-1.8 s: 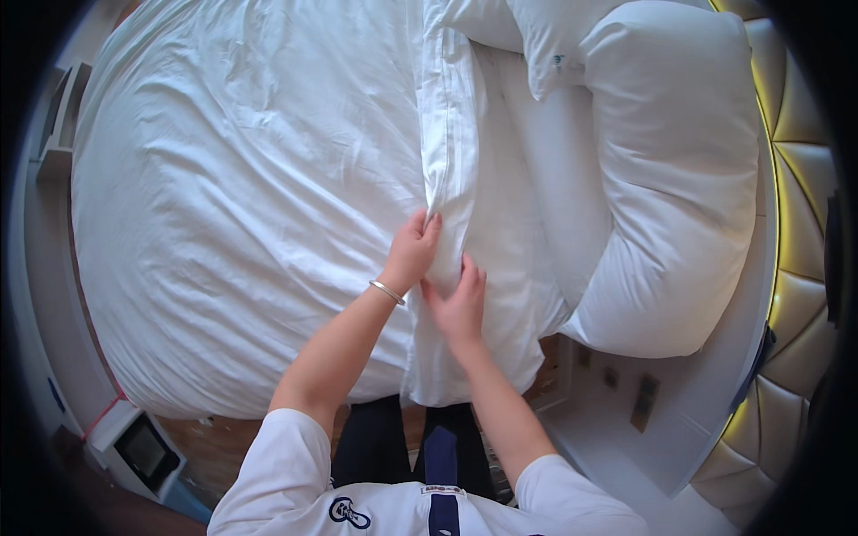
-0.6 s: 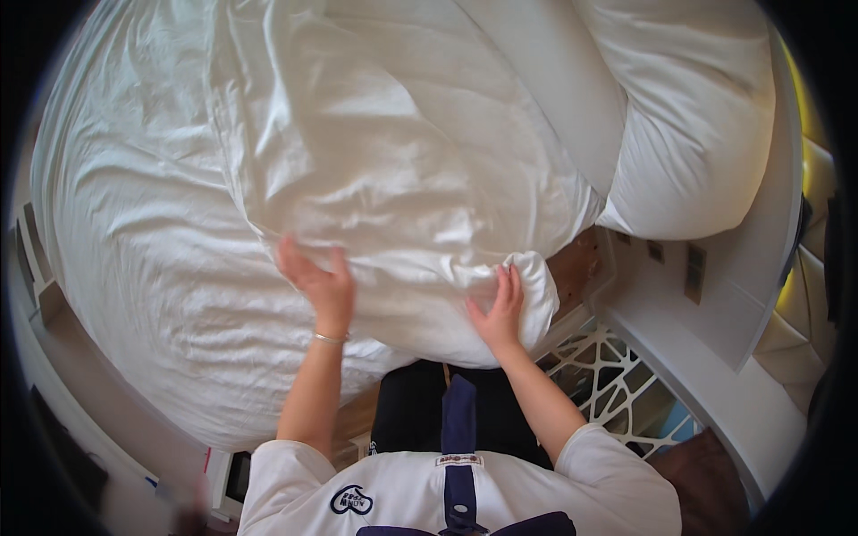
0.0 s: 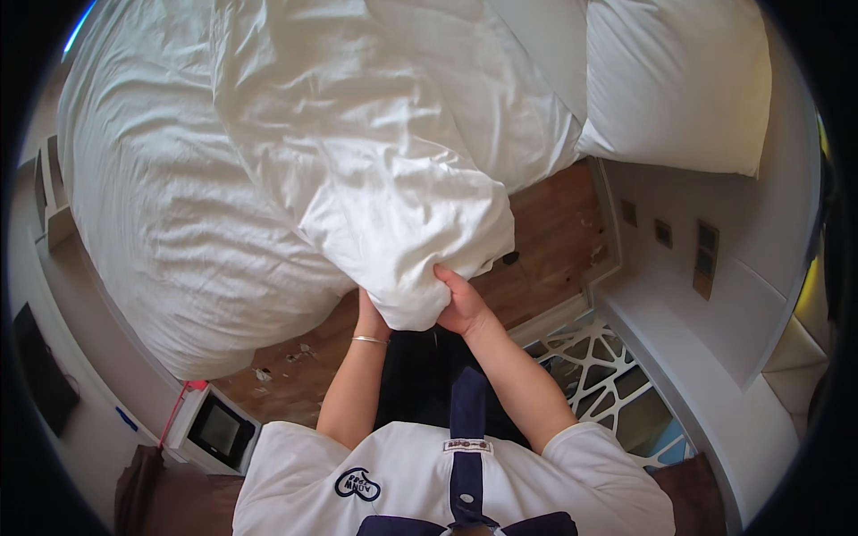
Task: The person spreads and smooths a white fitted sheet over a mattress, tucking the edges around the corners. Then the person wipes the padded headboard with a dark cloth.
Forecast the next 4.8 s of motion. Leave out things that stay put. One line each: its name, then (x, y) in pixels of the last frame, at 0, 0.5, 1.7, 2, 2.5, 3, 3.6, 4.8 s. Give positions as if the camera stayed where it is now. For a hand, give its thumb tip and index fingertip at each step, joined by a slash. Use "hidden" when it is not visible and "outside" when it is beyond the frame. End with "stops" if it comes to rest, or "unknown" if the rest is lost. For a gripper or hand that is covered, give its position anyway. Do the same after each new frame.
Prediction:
white duvet: (275, 161) (271, 169) (354, 89) (339, 94) (266, 121) (234, 117) (238, 122) (278, 164)
left hand: (361, 262)/(384, 249) (302, 292)/(274, 283) (482, 139)/(498, 138) (566, 123)/(578, 122) (306, 93)/(266, 96) (265, 121)/(273, 126) (228, 98)/(236, 108) (338, 295)/(304, 285)
right hand: (435, 264)/(412, 258) (470, 266)/(469, 267) (545, 231)/(542, 222) (623, 226)/(621, 212) (453, 158)/(463, 139) (326, 206)/(307, 181) (333, 221)/(324, 187) (433, 252)/(432, 225)

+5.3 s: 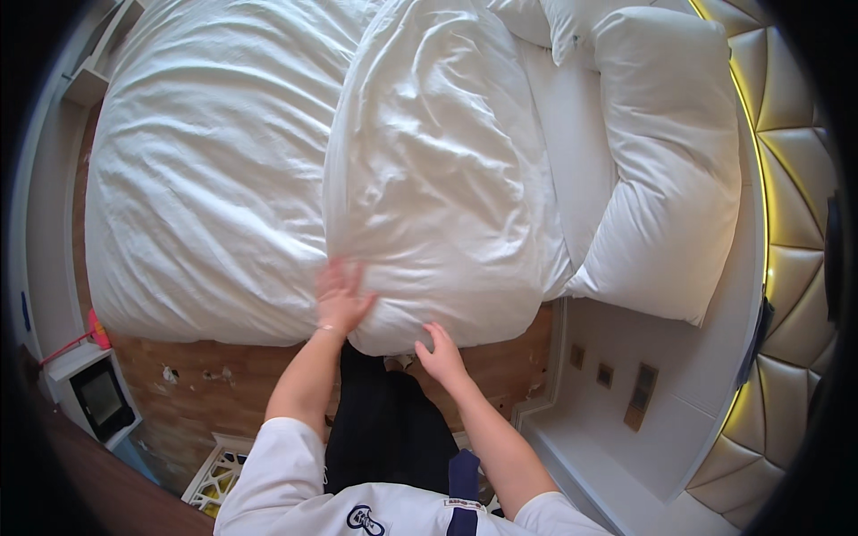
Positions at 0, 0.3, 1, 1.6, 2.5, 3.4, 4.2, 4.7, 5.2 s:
white duvet: (315, 174) (305, 142) (283, 145) (252, 202) (164, 235) (118, 212) (106, 170) (126, 134) (143, 89)
left hand: (371, 293)/(359, 261) (319, 254)/(294, 233) (321, 152)/(315, 146) (285, 278)/(281, 258) (174, 332)/(164, 313) (107, 290)/(102, 278) (83, 243)/(85, 231) (87, 204)/(92, 190) (113, 100)/(116, 89)
right hand: (418, 342)/(426, 324) (380, 294)/(389, 275) (323, 265)/(334, 234) (298, 314)/(296, 286) (224, 273)/(240, 256) (143, 258)/(149, 244) (116, 224)/(123, 215) (117, 210)/(124, 214) (113, 133)/(126, 125)

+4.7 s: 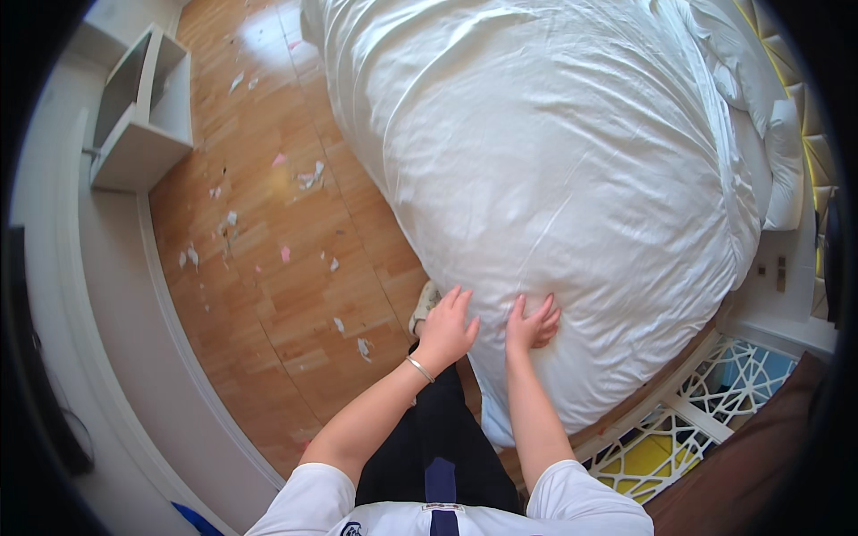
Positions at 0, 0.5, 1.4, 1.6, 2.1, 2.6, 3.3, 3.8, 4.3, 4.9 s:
white duvet: (550, 181) (537, 111) (469, 18) (473, 12) outside outside outside outside outside outside
left hand: (476, 319)/(467, 291) (399, 121)/(386, 100) (343, 20)/(336, 24) (330, 17)/(324, 20) (313, 6)/(308, 9) outside outside outside outside outside
right hand: (520, 299)/(552, 296) (433, 182)/(469, 167) (365, 23)/(377, 27) (352, 16)/(361, 21) outside/(332, 3) outside outside outside outside outside

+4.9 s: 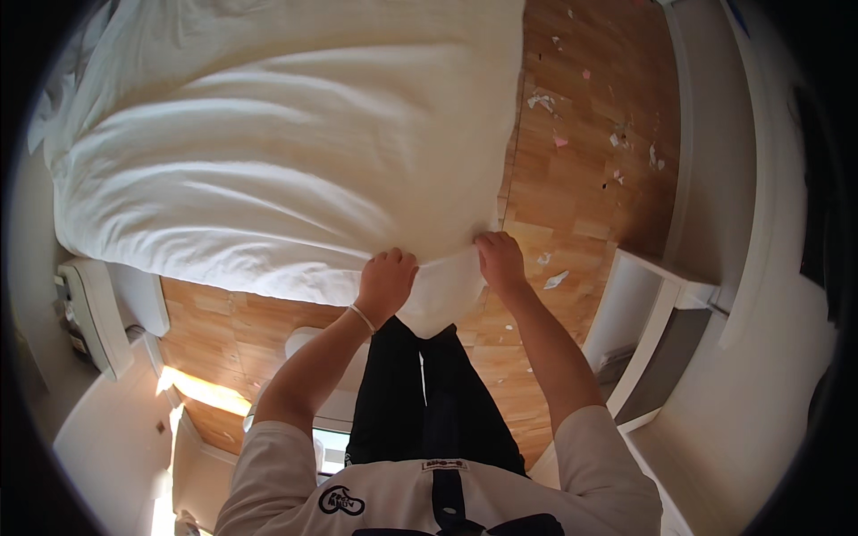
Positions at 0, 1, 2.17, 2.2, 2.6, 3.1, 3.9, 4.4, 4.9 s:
white duvet: (308, 141) (240, 147) (157, 148) (153, 146) (122, 166) (111, 152) (86, 168) (69, 172) (102, 153)
left hand: (415, 269)/(409, 266) (249, 251)/(241, 237) (169, 281)/(164, 270) (164, 278)/(158, 264) (118, 264)/(110, 250) (94, 250)/(89, 242) (73, 223)/(72, 219) (78, 262)/(76, 254) (123, 287)/(125, 278)
right hand: (482, 248)/(479, 244) (353, 272)/(347, 242) (174, 242)/(171, 218) (175, 232)/(172, 205) (130, 247)/(123, 227) (115, 231)/(114, 214) (75, 242)/(78, 238) (79, 231)/(85, 229) (104, 240)/(112, 230)

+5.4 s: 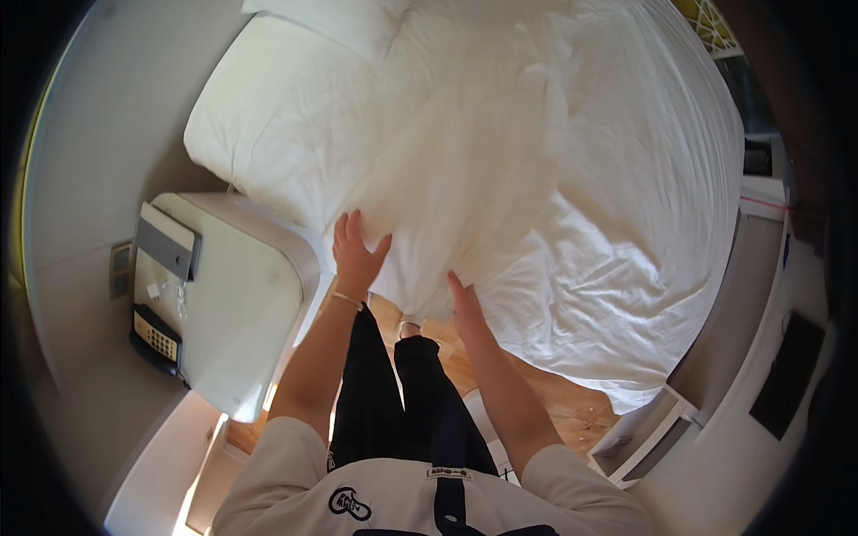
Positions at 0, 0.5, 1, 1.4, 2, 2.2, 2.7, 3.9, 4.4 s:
white duvet: (543, 181) (540, 180) (519, 169) (538, 157) (569, 160) (575, 153) (570, 143) (513, 209) (517, 206)
left hand: (386, 238)/(355, 211) (348, 219)/(351, 234) (339, 200)/(324, 190) (377, 166)/(373, 157) (445, 144)/(436, 119) (437, 106)/(430, 100) (416, 89)/(409, 96) (319, 206)/(314, 222) (346, 235)/(344, 233)
right hand: (454, 272)/(456, 266) (439, 276)/(438, 269) (419, 270)/(430, 264) (468, 176)/(470, 180) (514, 166)/(534, 182) (526, 126)/(534, 135) (530, 145)/(530, 151) (400, 291)/(401, 293) (428, 259)/(442, 259)

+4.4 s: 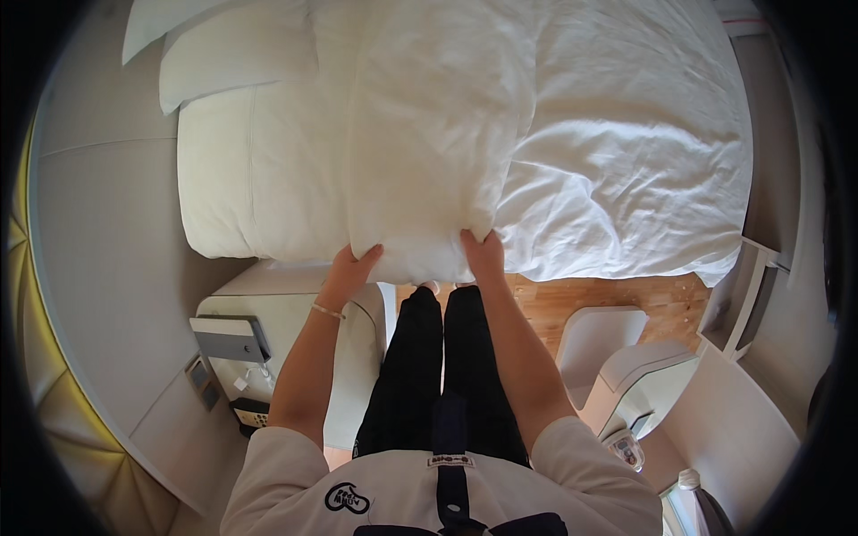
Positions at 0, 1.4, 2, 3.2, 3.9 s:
white duvet: (523, 134) (587, 148) (662, 170) (703, 176) (737, 209)
left hand: (379, 247)/(377, 245) (574, 264)/(587, 237) (629, 264)/(637, 248) (678, 254)/(684, 247) (714, 259)/(721, 250)
right hand: (466, 228)/(480, 220) (612, 269)/(613, 273) (639, 265)/(634, 265) (676, 257)/(668, 250) (708, 266)/(698, 263)

